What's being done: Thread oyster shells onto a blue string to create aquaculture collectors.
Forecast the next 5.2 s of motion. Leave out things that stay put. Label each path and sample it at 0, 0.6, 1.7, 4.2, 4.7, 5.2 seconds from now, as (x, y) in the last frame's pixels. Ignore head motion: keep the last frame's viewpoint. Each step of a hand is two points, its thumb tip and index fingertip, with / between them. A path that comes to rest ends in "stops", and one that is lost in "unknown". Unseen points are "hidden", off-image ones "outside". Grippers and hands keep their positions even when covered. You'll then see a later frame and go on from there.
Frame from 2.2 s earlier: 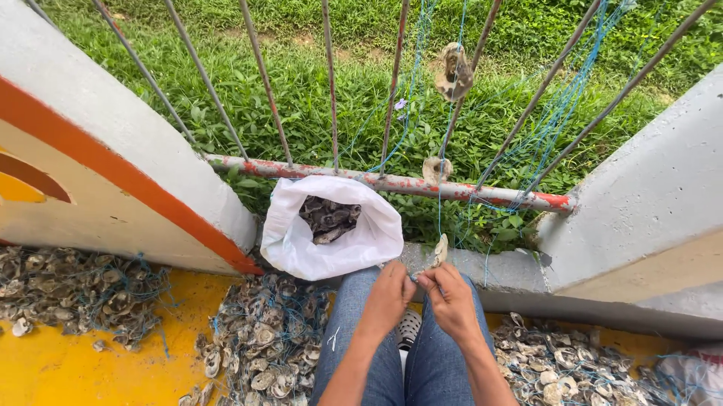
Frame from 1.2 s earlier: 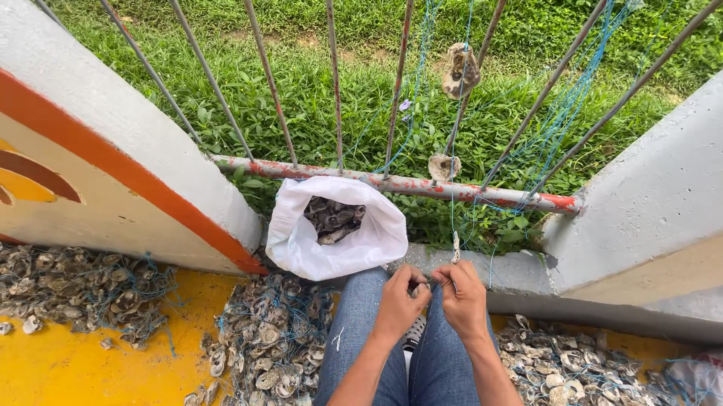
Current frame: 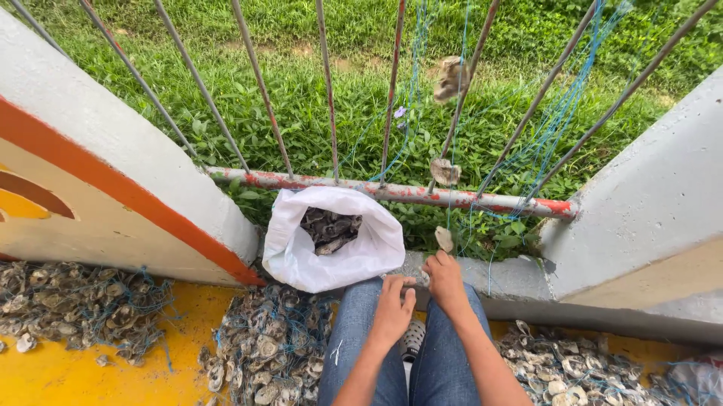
blue string with threaded oyster shells: (445, 173) (440, 173) (429, 158) (417, 132) stops
bundle of blue strings: (415, 73) outside (390, 86) hidden (419, 111) (425, 91)
left hand: (411, 292)/(411, 281) outside (324, 283)/(337, 284) unknown
right hand: (424, 267)/(428, 267) (422, 262)/(425, 260) (429, 236)/(423, 222) outside outside (434, 23)/(422, 26)

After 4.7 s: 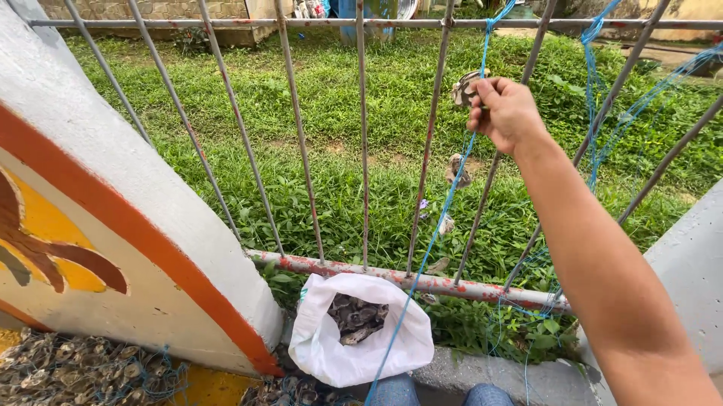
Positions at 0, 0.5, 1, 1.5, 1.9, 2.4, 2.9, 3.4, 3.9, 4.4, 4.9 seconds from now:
bundle of blue strings: (447, 205) (453, 190) (459, 171) (450, 175) (447, 176) (448, 178) (450, 176) (446, 173) (447, 172) (447, 105) (384, 161)
single blue string: hidden hidden hidden hidden hidden hidden hidden (490, 61) (494, 60) (504, 62) (494, 146)
right hand: (478, 81)/(475, 89) (460, 141)/(451, 143) (438, 246)/(432, 241) (488, 175)/(473, 180) (483, 77)/(478, 83) (486, 72)/(482, 80) (489, 73)/(490, 68) (488, 51)/(487, 53) (497, 45)/(496, 49) (509, 70)/(503, 65) (497, 186)/(492, 178)

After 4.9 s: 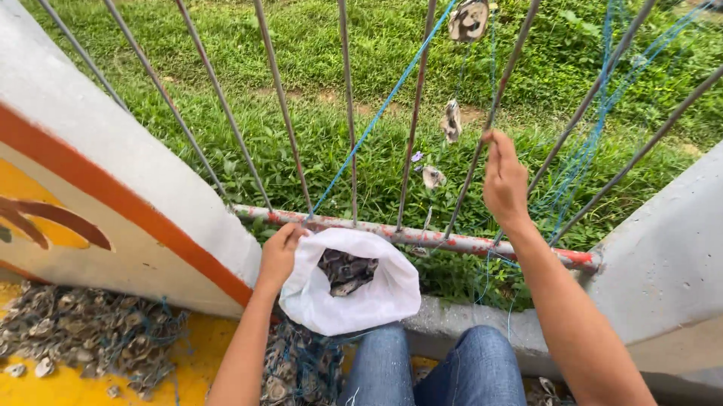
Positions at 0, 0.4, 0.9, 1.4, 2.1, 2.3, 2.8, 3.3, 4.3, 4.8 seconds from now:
bundle of blue strings: (375, 120) (366, 145) (371, 153) (354, 150) (388, 155) stops
single blue string: (493, 101) (523, 154) (488, 186) (469, 197) (424, 321) (412, 357) (440, 314) (423, 296) (520, 306) (554, 319)
grey oyster shell: hidden hidden hidden hidden hidden hidden (355, 286) (393, 328) (420, 341) (428, 345)
left hand: (300, 232)/(305, 233) (271, 274)/(275, 269) (294, 268)/(295, 267) (279, 264)/(276, 268) (400, 332)/(404, 340) (392, 314)/(395, 317) (348, 293)/(349, 297) (381, 333)/(389, 325) (399, 334)/(404, 332) (405, 342)/(413, 339)
right hand: (494, 146)/(489, 137) (532, 286)/(528, 275) (474, 337)/(467, 329) (458, 345)/(451, 338) (416, 386)/(411, 379) (434, 402)/(427, 400) (463, 377)/(453, 377) (429, 326)/(421, 323) (464, 324)/(451, 312) (460, 326)/(451, 312)

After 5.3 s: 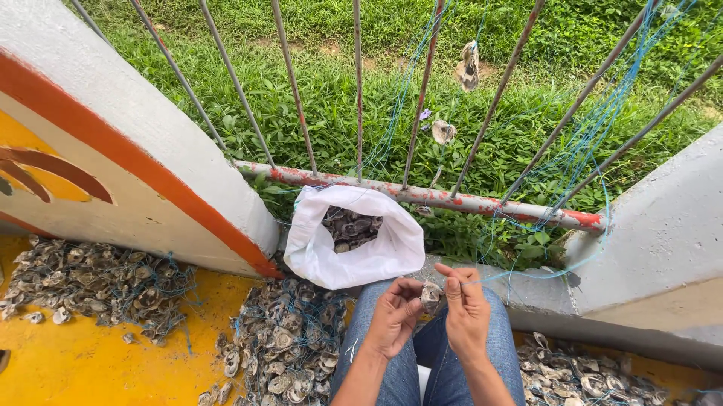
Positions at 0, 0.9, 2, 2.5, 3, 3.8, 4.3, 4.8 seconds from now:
single blue string: (576, 266) (444, 295) (407, 81) (426, 184) (427, 111) (559, 136) (571, 92) (625, 85)
grey oyster shell: (430, 295) (412, 301) (410, 247) (413, 261) (441, 251) (488, 23) outside outside
left hand: (418, 299)/(418, 287) (410, 309)/(408, 304) (408, 259)/(396, 242) (415, 268)/(415, 272) (432, 250)/(419, 215) (488, 20)/(485, 2) outside outside
right hand: (449, 280)/(440, 271) (413, 294)/(407, 279) (411, 211)/(398, 218) (428, 214)/(442, 195) (445, 247)/(445, 220) (653, 282)/(663, 271) (645, 275)/(633, 245) outside

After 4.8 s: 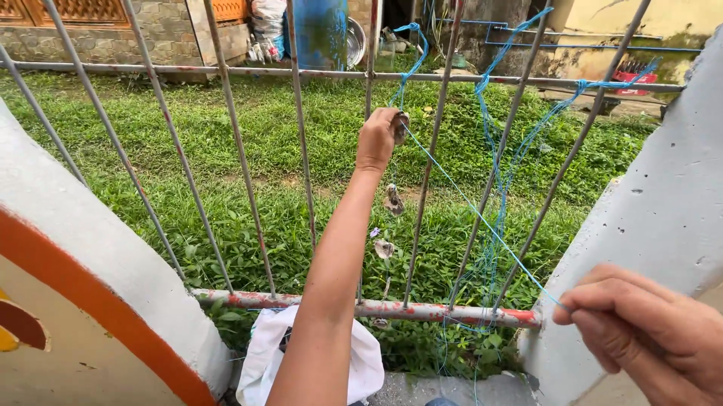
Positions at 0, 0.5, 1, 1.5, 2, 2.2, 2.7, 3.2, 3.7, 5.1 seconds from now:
single blue string: (480, 217) (503, 158) (413, 110) (400, 92) (406, 112) (405, 109) (406, 106) (411, 108) (416, 141) (405, 226)
left hand: (393, 119)/(396, 108) (390, 120)/(398, 104) (393, 117)/(400, 109) (394, 116)/(401, 111) (396, 118)/(406, 112) (398, 117)/(405, 110) (399, 107)/(401, 100) (397, 107)/(400, 106) (395, 108)/(400, 103) (406, 99)/(406, 107)
right hand: (592, 321)/(572, 310) (594, 236)/(579, 223) (418, 109)/(420, 110) (416, 94)/(405, 80) (405, 88)/(408, 96) (404, 84)/(405, 102) (404, 93)/(408, 97) (423, 108)/(424, 119) (456, 127)/(438, 135) (411, 349)/(409, 323)

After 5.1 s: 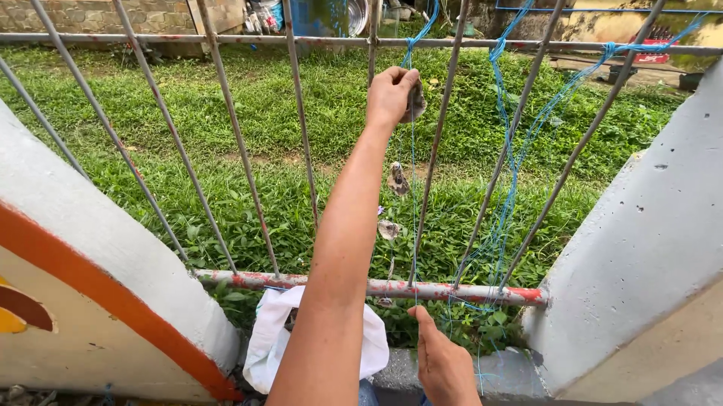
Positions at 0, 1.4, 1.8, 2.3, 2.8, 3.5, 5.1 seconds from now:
single blue string: (413, 209) (417, 250) (430, 266) (438, 238) (443, 245) (423, 290) hidden
grey oyster shell: (415, 99) (404, 119) stops
pale oyster shell: hidden hidden hidden hidden hidden (368, 363) (398, 399)
left hand: (414, 70)/(414, 79) outside outside (330, 333)/(330, 323) (328, 325)/(329, 323) (362, 372)/(368, 367) (386, 385)/(396, 376)
right hand: (420, 336)/(418, 308) (416, 387)/(413, 367) (435, 365)/(430, 358) (440, 366)/(434, 361) (440, 364)/(434, 360) (415, 364)/(405, 371) unknown

